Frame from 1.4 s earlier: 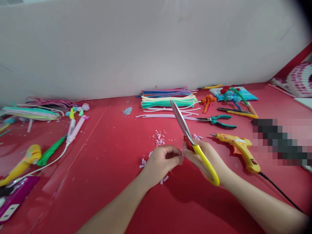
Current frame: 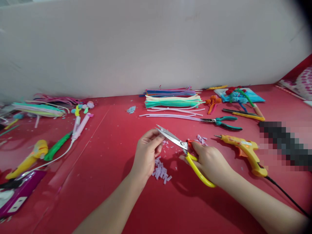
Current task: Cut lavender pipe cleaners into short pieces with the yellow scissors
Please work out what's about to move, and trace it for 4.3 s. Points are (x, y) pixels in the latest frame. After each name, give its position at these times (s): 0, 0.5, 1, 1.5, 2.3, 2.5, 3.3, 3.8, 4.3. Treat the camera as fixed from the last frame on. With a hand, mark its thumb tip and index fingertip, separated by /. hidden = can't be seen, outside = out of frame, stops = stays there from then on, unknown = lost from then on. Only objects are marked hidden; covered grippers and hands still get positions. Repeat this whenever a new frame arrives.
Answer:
yellow-handled scissors: (187, 151) (187, 151) (193, 146) (202, 142) (186, 150) stops
short lavender pipe cleaner piece: (161, 131) (161, 131) (169, 135) (187, 154) (162, 132) stops
left hand: (164, 137)/(164, 136) (164, 137)/(164, 136) (169, 138)/(169, 138) (186, 155)/(188, 158) (163, 137)/(164, 136) stops
right hand: (185, 157)/(196, 157) (187, 157)/(197, 157) (189, 151)/(196, 153) (191, 152)/(194, 156) (186, 157)/(194, 155) stops

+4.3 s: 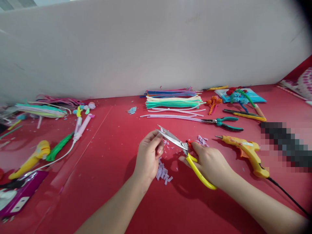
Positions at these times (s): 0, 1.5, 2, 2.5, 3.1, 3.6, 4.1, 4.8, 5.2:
yellow-handled scissors: (187, 151) (185, 154) (185, 154) (192, 146) (202, 144) (205, 141) (202, 142) (208, 132) (194, 144)
short lavender pipe cleaner piece: (162, 131) (159, 132) (159, 132) (165, 133) (186, 154) (187, 153) (187, 154) hidden hidden
left hand: (163, 137)/(163, 138) (161, 138)/(162, 139) (161, 138)/(163, 140) (166, 138)/(167, 140) (186, 152)/(189, 159) (184, 152)/(189, 158) (188, 156)/(187, 158) (168, 140)/(168, 144) (169, 152)/(171, 153)
right hand: (185, 158)/(194, 156) (184, 160)/(194, 160) (185, 159)/(194, 159) (190, 152)/(198, 153) (191, 152)/(193, 157) (192, 150)/(193, 154) (190, 152)/(193, 157) (205, 138)/(209, 142) (200, 146)/(204, 147)

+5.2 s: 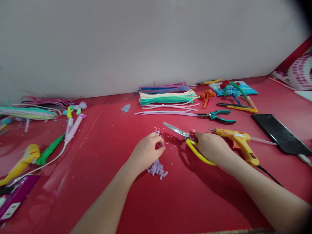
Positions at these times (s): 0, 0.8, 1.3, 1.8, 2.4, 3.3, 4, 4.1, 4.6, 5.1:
yellow-handled scissors: (188, 138) (188, 140) (188, 142) (187, 147) (181, 146) (182, 146) (182, 145) (183, 144) (196, 135) (192, 140)
short lavender pipe cleaner piece: hidden (174, 150) (178, 151) (179, 148) (155, 129) (154, 128) (154, 128) (154, 127) (177, 144) (178, 149)
left hand: (163, 148)/(165, 149) (174, 152)/(172, 154) (177, 150)/(177, 152) (175, 151)/(176, 152) (157, 134)/(156, 136) (156, 134)/(156, 133) (156, 133)/(156, 133) (156, 133)/(157, 133) (176, 145)/(178, 148) (178, 151)/(179, 151)
right hand: (194, 141)/(198, 141) (187, 146)/(191, 148) (183, 155)/(187, 155) (182, 153)/(186, 154) (179, 153)/(189, 151) (180, 152)/(190, 152) (181, 151)/(193, 152) (182, 150)/(193, 150) (183, 144)/(183, 147) (182, 149)/(187, 150)

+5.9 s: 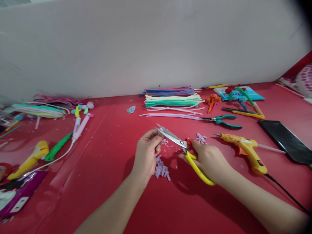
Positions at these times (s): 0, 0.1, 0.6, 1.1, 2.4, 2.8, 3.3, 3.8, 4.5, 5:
yellow-handled scissors: (186, 149) (186, 149) (187, 149) (189, 146) (186, 148) (185, 149) (185, 150) (186, 150) (202, 140) (200, 145)
short lavender pipe cleaner piece: (161, 131) (161, 131) (161, 130) (163, 131) (163, 131) (161, 131) (161, 131) (161, 131) (183, 146) (184, 152)
left hand: (163, 137)/(162, 136) (163, 137)/(162, 137) (163, 136)/(163, 136) (165, 135)/(165, 136) (163, 137)/(164, 137) (162, 137)/(163, 137) (162, 137)/(163, 137) (162, 135)/(163, 135) (181, 147)/(184, 150) (185, 153)/(185, 153)
right hand: (185, 155)/(194, 154) (185, 155)/(195, 155) (185, 155)/(195, 155) (187, 153)/(197, 153) (184, 156)/(194, 154) (184, 156)/(193, 155) (184, 156)/(194, 156) (185, 156)/(196, 157) (189, 148)/(188, 149) (189, 152)/(193, 154)

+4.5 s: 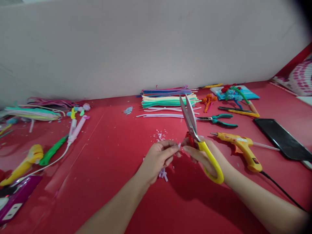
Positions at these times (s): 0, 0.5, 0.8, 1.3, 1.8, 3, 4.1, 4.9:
yellow-handled scissors: (198, 140) (196, 145) (183, 148) (183, 149) (184, 149) (184, 149) (183, 150) (195, 140)
short lavender pipe cleaner piece: (179, 146) (181, 152) (158, 134) (158, 132) (157, 131) (161, 136) (157, 131) (184, 153)
left hand: (177, 148)/(181, 150) (181, 153)/(181, 153) (162, 138)/(162, 138) (160, 138)/(159, 139) (159, 137)/(160, 138) (162, 138)/(163, 140) (159, 136)/(160, 134) (182, 154)/(185, 157)
right hand: (185, 148)/(185, 150) (186, 152)/(189, 154) (182, 157)/(190, 152) (182, 155)/(192, 154) (182, 156)/(194, 155) (183, 154)/(192, 154) (182, 156)/(191, 156) (189, 151)/(190, 155)

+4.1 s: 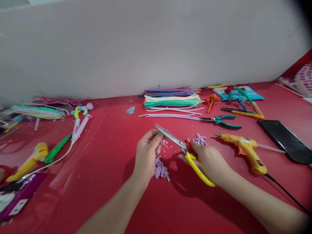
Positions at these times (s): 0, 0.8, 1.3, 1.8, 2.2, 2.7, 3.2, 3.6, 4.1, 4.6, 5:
yellow-handled scissors: (186, 150) (198, 140) (199, 136) (201, 131) (200, 131) (205, 128) (202, 129) (201, 130) (197, 134) (197, 135) (196, 136)
short lavender pipe cleaner piece: (160, 131) (187, 153) hidden hidden hidden hidden hidden hidden hidden hidden hidden
tiny lavender fuzz trimmings: (164, 142) (164, 142) (164, 142) (166, 135) (164, 135) (161, 136) (161, 136) (160, 137) (161, 134) stops
left hand: (162, 136)/(163, 134) (185, 154)/(188, 158) (167, 142)/(166, 147) (196, 162)/(182, 132) (167, 131)/(158, 117) (219, 161)/(203, 132) (168, 126)/(157, 112) (165, 125)/(158, 113) (158, 152)/(159, 152) (159, 145)/(159, 142) (158, 152)/(157, 153)
right hand: (185, 156)/(194, 157) (192, 152)/(193, 155) (205, 139)/(209, 142) (206, 136)/(210, 137) (206, 137)/(208, 137) (207, 132)/(210, 135) (206, 134)/(208, 135) (207, 137)/(208, 137) (203, 141)/(205, 140) (202, 141)/(205, 141) (200, 142)/(203, 140)

